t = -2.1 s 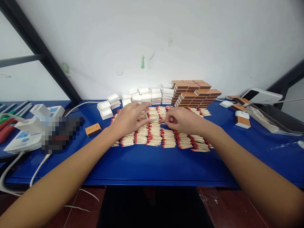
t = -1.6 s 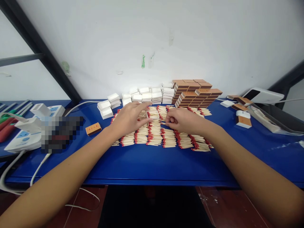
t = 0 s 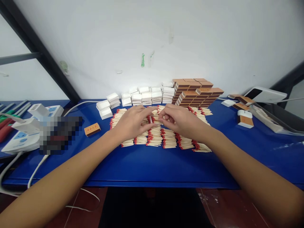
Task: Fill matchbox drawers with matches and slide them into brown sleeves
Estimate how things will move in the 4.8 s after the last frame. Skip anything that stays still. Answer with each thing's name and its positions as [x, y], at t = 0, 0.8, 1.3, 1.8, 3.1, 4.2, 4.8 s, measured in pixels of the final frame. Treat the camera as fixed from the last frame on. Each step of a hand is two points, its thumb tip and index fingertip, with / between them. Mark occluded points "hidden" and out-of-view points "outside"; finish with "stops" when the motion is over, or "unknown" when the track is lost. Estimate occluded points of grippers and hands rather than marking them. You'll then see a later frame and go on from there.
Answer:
white matchbox drawer: [155, 118] [156, 119] [157, 119] [157, 120] [154, 113] [152, 111] [152, 110]
brown matchbox sleeve: hidden hidden hidden hidden [189, 93] [177, 99] [165, 108]
small bunch of red-tipped matches: [157, 118] [158, 119] [158, 119] [157, 119] [154, 113] [152, 111] [152, 110]
left hand: [156, 125]/[159, 109] [158, 126]/[160, 109] [159, 127]/[162, 110] [159, 128]/[161, 110] [152, 119]/[152, 104] [151, 116]/[150, 101] [151, 114]/[149, 99]
right hand: [161, 120]/[162, 122] [162, 119]/[165, 122] [159, 120]/[166, 123] [160, 120]/[164, 121] [190, 94]/[188, 91] [175, 101]/[170, 101] [165, 113]/[169, 111]

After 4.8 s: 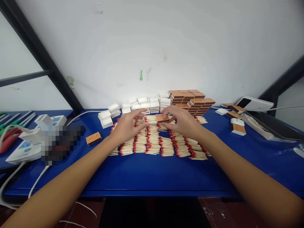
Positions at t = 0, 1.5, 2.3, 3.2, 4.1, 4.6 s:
brown matchbox sleeve: [162, 118] [161, 116] [162, 115] [160, 120] [157, 122] [154, 131]
left hand: [150, 124]/[148, 110] [149, 123]/[147, 112] [151, 122]/[152, 109] [154, 124]/[155, 119] [159, 129]/[154, 116] [161, 142]/[157, 122]
right hand: [163, 122]/[166, 120] [158, 123]/[165, 118] [159, 118]/[161, 113] [160, 112]/[154, 112] [158, 117]/[151, 113] [155, 123]/[145, 117]

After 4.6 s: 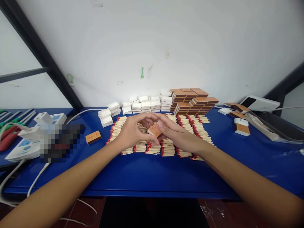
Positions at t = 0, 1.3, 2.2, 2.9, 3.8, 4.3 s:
brown matchbox sleeve: [155, 130] [91, 134] [90, 129] stops
white matchbox drawer: hidden hidden [114, 105] [112, 105] [151, 127] [151, 127]
left hand: [161, 142]/[157, 121] [93, 138]/[89, 126] [92, 133]/[88, 121] [115, 107]/[112, 98] [153, 133]/[152, 121] [152, 132]/[153, 121]
right hand: [156, 123]/[145, 116] [166, 108]/[162, 108] [165, 108]/[162, 109] [166, 110]/[164, 109] [164, 138]/[169, 141] [168, 136]/[169, 139]

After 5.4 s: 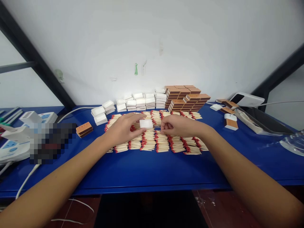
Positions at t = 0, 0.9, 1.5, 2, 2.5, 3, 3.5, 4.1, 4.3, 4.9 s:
white matchbox drawer: [146, 124] [148, 128] [150, 129] [149, 126] stops
small bunch of red-tipped matches: [159, 131] [149, 128] [150, 131] [148, 129] [149, 129] [148, 127] hidden hidden hidden hidden
small bunch of red-tipped matches: hidden hidden hidden hidden [160, 131] [154, 119] [151, 125] stops
left hand: [145, 129]/[147, 117] [150, 134]/[151, 119] [148, 134]/[152, 119] [147, 131]/[149, 118] [147, 132]/[149, 119] [147, 130]/[147, 115] [150, 133]/[151, 117] [151, 132]/[151, 116] [151, 132]/[151, 116] [149, 130]/[150, 117]
right hand: [161, 135]/[166, 135] [152, 128]/[154, 131] [157, 120]/[160, 123] [160, 132]/[164, 134] [162, 131]/[164, 133] [157, 119]/[158, 120] [154, 123]/[154, 125] [153, 123]/[153, 126] [153, 123]/[153, 125] [153, 125]/[154, 128]

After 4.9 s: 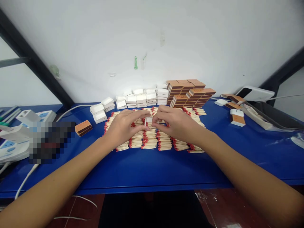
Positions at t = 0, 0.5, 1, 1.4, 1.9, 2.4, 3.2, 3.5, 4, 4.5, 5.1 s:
white matchbox drawer: [150, 122] [150, 122] [149, 120] [146, 116] [146, 117] [148, 120] [145, 115] [146, 116] [146, 117] [146, 115] [149, 119]
small bunch of red-tipped matches: [151, 124] [151, 124] [149, 122] [146, 119] [146, 119] hidden hidden hidden hidden hidden hidden
small bunch of red-tipped matches: hidden hidden hidden hidden hidden hidden hidden [161, 122] [160, 115] [157, 109] [156, 112]
left hand: [151, 127]/[152, 114] [152, 130]/[151, 115] [150, 127]/[148, 112] [146, 122]/[144, 109] [146, 123]/[145, 108] [149, 125]/[148, 111] [145, 121]/[143, 107] [145, 122]/[145, 108] [145, 124]/[145, 108] [145, 119]/[144, 108] [149, 124]/[147, 110]
right hand: [155, 122]/[155, 126] [154, 123]/[156, 125] [157, 118]/[158, 119] [160, 126]/[162, 130] [159, 125]/[162, 129] [157, 117]/[159, 119] [162, 120]/[164, 122] [162, 120]/[164, 122] [161, 116]/[164, 118] [161, 111]/[160, 111] [160, 113]/[160, 115]

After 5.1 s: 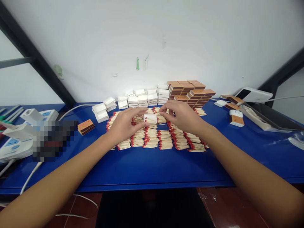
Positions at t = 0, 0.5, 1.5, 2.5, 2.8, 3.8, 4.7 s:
small bunch of red-tipped matches: [157, 112] [155, 114] [151, 117] [155, 119] [155, 120] [153, 121] hidden
left hand: [150, 123]/[149, 110] [149, 121]/[146, 108] [150, 123]/[148, 108] [154, 123]/[150, 109] [155, 125]/[151, 111] [153, 127]/[152, 113] [154, 127]/[149, 103]
right hand: [161, 113]/[161, 115] [157, 114]/[158, 116] [155, 117]/[156, 119] [161, 104]/[162, 108] [159, 106]/[161, 110] [159, 108]/[161, 112] [156, 115]/[154, 117]

